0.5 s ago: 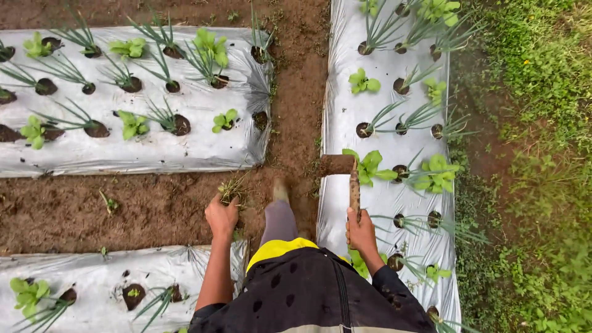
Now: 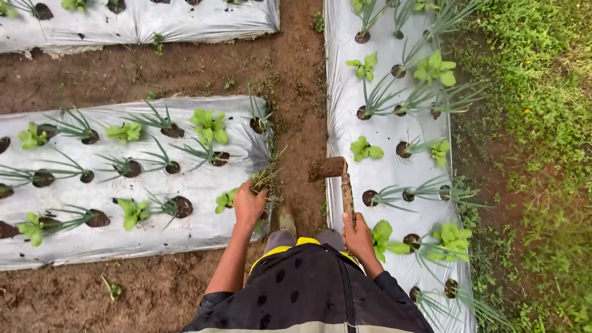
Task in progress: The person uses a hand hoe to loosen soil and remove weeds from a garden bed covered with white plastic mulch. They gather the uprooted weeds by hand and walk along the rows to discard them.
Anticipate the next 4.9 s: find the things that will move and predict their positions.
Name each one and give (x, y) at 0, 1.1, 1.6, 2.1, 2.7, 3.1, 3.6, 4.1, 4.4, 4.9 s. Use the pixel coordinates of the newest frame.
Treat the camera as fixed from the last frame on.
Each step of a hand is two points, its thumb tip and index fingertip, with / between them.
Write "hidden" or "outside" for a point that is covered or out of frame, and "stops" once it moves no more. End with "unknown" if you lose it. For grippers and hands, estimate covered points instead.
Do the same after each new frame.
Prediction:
hand hoe with wooden handle: (347, 191) outside outside outside outside outside outside outside outside outside
bunch of uprooted weeds: (265, 179) outside outside outside outside outside outside outside outside outside
left hand: (264, 189)/(252, 182) outside outside outside outside outside outside outside outside outside
right hand: (345, 213)/(344, 227) outside outside outside outside outside outside outside outside outside

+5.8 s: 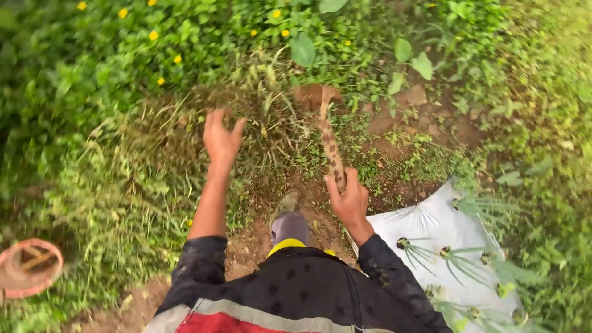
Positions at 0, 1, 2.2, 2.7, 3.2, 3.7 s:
hand hoe with wooden handle: (329, 139) outside outside outside outside outside
left hand: (242, 120)/(231, 112) (366, 220)/(365, 211) outside outside outside outside
right hand: (327, 177)/(338, 175) outside outside outside outside outside

